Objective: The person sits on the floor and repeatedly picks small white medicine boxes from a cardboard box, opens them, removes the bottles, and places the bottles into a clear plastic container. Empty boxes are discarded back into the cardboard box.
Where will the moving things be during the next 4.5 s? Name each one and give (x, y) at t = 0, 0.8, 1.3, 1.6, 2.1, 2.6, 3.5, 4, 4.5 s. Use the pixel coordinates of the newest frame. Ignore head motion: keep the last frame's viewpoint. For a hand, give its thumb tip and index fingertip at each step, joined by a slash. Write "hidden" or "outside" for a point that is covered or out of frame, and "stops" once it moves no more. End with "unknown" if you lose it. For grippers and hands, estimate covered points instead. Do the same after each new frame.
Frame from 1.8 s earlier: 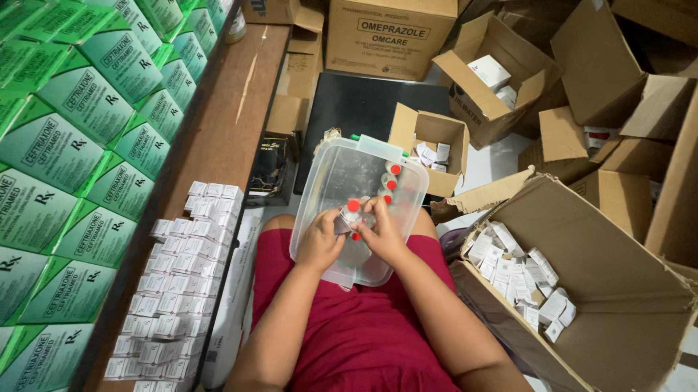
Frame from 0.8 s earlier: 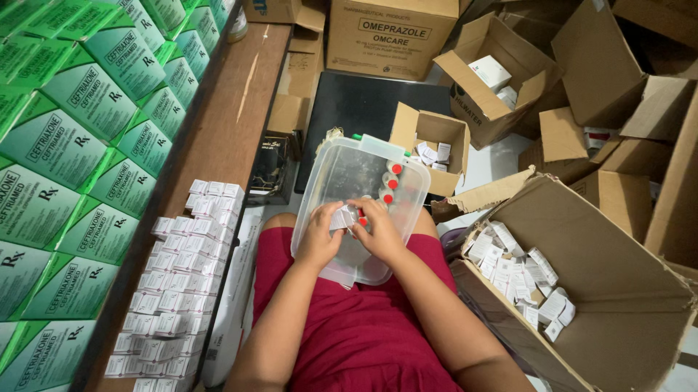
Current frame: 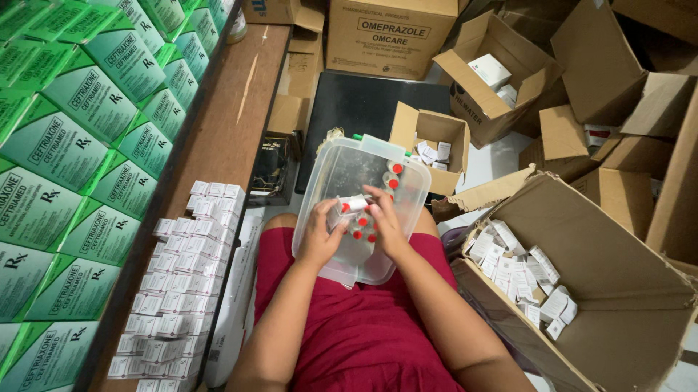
clear plastic container: (359, 206) (359, 206) (359, 206) (359, 206) (359, 201) (356, 204) (347, 195) (350, 203) (352, 185)
small white medicine box: (342, 211) (344, 217) (344, 219) (346, 215) (353, 207) (219, 189) hidden hidden hidden
left hand: (344, 224)/(334, 201) (349, 228)/(339, 207) (349, 230)/(342, 208) (349, 230)/(353, 212) (352, 222)/(351, 205) (230, 196)/(202, 192) (186, 196)/(175, 188) (316, 201)/(299, 171) (316, 183)/(292, 155)
right hand: (374, 207)/(366, 190) (356, 215)/(352, 202) (356, 216)/(350, 203) (356, 215)/(353, 209) (394, 186)/(394, 163) (386, 190)/(392, 173) (376, 183)/(382, 163) (375, 186)/(384, 163) (383, 168)/(391, 145)

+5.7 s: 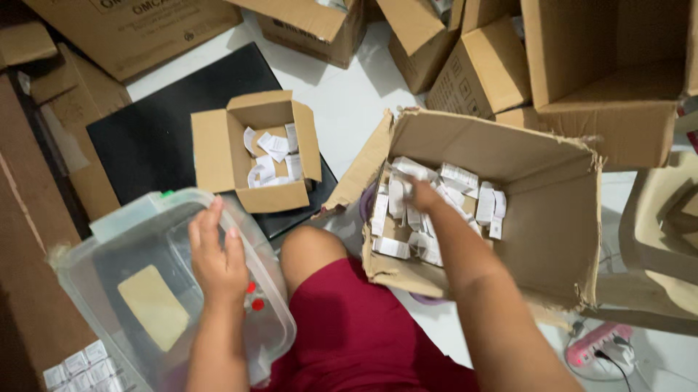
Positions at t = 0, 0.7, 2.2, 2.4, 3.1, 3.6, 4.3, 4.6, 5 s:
clear plastic container: (174, 296) (193, 298) (190, 304) stops
small white medicine box: hidden (404, 164) (166, 268) (173, 270) (157, 305) (174, 310) (155, 326) (161, 330) (180, 313)
left hand: (233, 230)/(218, 201) (248, 237)/(231, 202) (172, 272)/(177, 259) (176, 272)/(179, 261) (198, 295)/(127, 299) (187, 302)/(121, 292) (145, 310)/(155, 280) (142, 316)/(178, 282) (166, 307)/(179, 284)
right hand: (400, 202)/(403, 173) (412, 176)/(396, 156) (181, 294)/(181, 256) (184, 293)/(174, 262) (179, 322)/(158, 283) (171, 311)/(144, 288) (171, 362)/(169, 320) (177, 365)/(175, 328) (191, 322)/(158, 319)

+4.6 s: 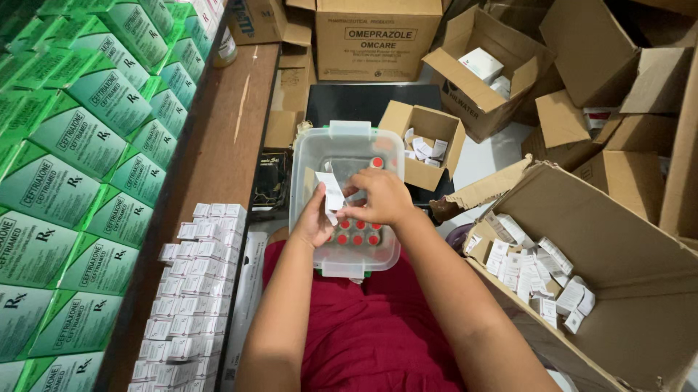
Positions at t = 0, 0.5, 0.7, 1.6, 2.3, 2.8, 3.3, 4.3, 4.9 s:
small white medicine box: (330, 196) (343, 195) (337, 192) (332, 188) (334, 187) (334, 189) (350, 191) (333, 177) (335, 182)
folded paper leaflet: hidden hidden hidden hidden hidden hidden hidden (409, 153) (397, 145)
left hand: (320, 184)/(344, 182) (332, 190)/(342, 184) (325, 187)/(332, 177) (322, 189)/(332, 182) (334, 199)/(328, 174) (344, 207)/(317, 194) (342, 221)/(329, 187) (340, 217)/(321, 194) (337, 205)/(321, 181)
right hand: (341, 214)/(350, 194) (356, 199)/(344, 182) (349, 202)/(344, 173) (346, 201)/(348, 182) (353, 191)/(357, 187) (358, 189)/(359, 182) (463, 175)/(460, 168) (413, 156)/(416, 150) (387, 143)/(386, 145)

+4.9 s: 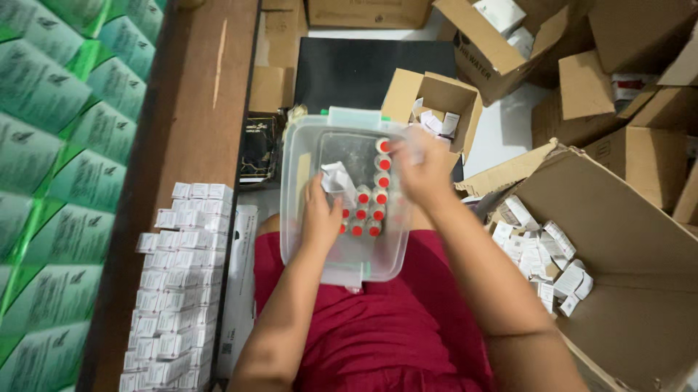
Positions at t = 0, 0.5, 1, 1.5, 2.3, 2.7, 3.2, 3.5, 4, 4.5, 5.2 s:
small white medicine box: (339, 185) (324, 200) (324, 200) (324, 200) (324, 200) (324, 200) (324, 200) (324, 200) (324, 200) (321, 200) (338, 177)
folded paper leaflet: (413, 145) (360, 182) (359, 187) (348, 202) (339, 215) (335, 214) (338, 212) (336, 207) (342, 210) (365, 193) (348, 184)
red-capped glass vial: hidden hidden hidden (333, 210) (320, 209) (323, 208) (335, 201) (337, 197) (344, 201) (365, 184) (356, 182)
left hand: (338, 199)/(320, 172) (348, 215)/(342, 204) (345, 211)/(343, 207) (334, 210)/(330, 196) (322, 211)/(319, 192) (327, 215)/(314, 210) (328, 218)/(325, 214) (340, 220)/(334, 217) (347, 220)/(333, 211) (333, 204)/(315, 173) (333, 205)/(331, 174)
right hand: (401, 143)/(400, 143) (369, 191)/(380, 186) (368, 191)/(375, 188) (358, 199)/(350, 192) (338, 238)/(345, 210) (339, 234)/(345, 207) (347, 223)/(343, 188) (350, 217)/(352, 194) (339, 224)/(362, 213) (354, 206)/(370, 156) (349, 202)/(359, 170)

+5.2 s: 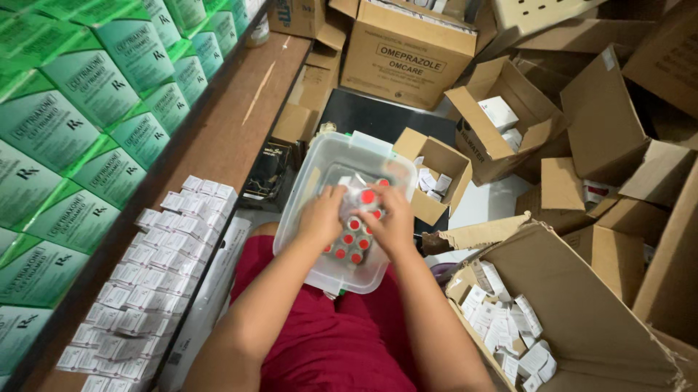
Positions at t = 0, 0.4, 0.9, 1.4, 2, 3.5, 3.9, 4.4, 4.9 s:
clear plastic container: (345, 212) (345, 212) (345, 212) (345, 212) (345, 212) (345, 212) (345, 212) (345, 212) (355, 187)
small white medicine box: (347, 196) (345, 217) (338, 214) (338, 221) (339, 218) (341, 221) (334, 212) (340, 227) (306, 208)
folded paper leaflet: (358, 197) (366, 195) (351, 211) (351, 216) hidden hidden hidden hidden hidden
red-capped glass vial: (364, 197) (381, 196) (358, 210) (360, 213) hidden hidden hidden hidden hidden
left hand: (335, 221)/(341, 193) (331, 233)/(341, 200) (330, 235)/(338, 201) (337, 236)/(337, 203) (337, 235)/(333, 201) (347, 233)/(340, 201) (330, 214)/(326, 195) (337, 228)/(339, 211) (314, 222)/(286, 201)
right hand: (353, 213)/(370, 187) (359, 207)/(376, 184) (345, 227)/(355, 203) (345, 231)/(354, 208) (343, 220)/(345, 209) (353, 219)/(351, 213) (342, 238)/(352, 199) (334, 255)/(346, 208) (361, 229)/(370, 201)

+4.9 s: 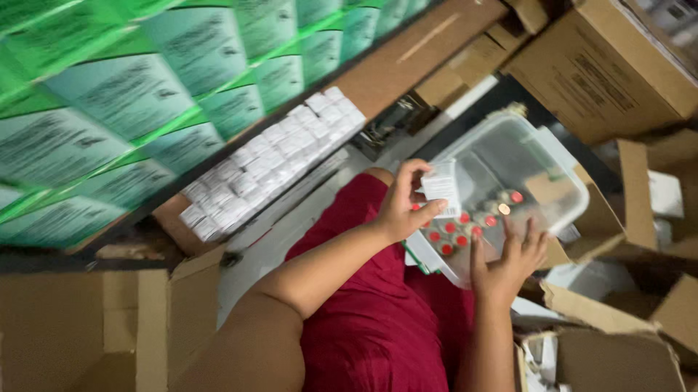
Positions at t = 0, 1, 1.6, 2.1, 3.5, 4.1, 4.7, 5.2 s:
clear plastic container: (496, 198) (492, 200) (494, 211) (482, 210) (475, 202) (480, 212) stops
small white medicine box: hidden hidden hidden hidden outside (486, 232) (459, 228) (461, 228)
left hand: (438, 206)/(426, 173) (207, 167)/(198, 163) (246, 170)/(227, 165) (463, 270)/(469, 264) (464, 273)/(467, 265) (452, 246)/(477, 214) (446, 241)/(467, 217) (454, 242)/(469, 216)
right hand: (473, 239)/(502, 219) (477, 239)/(488, 231) (484, 248)/(497, 235) (473, 268)/(493, 250) outside (465, 248)/(496, 233) (460, 248)/(475, 239) (466, 245)/(474, 233)

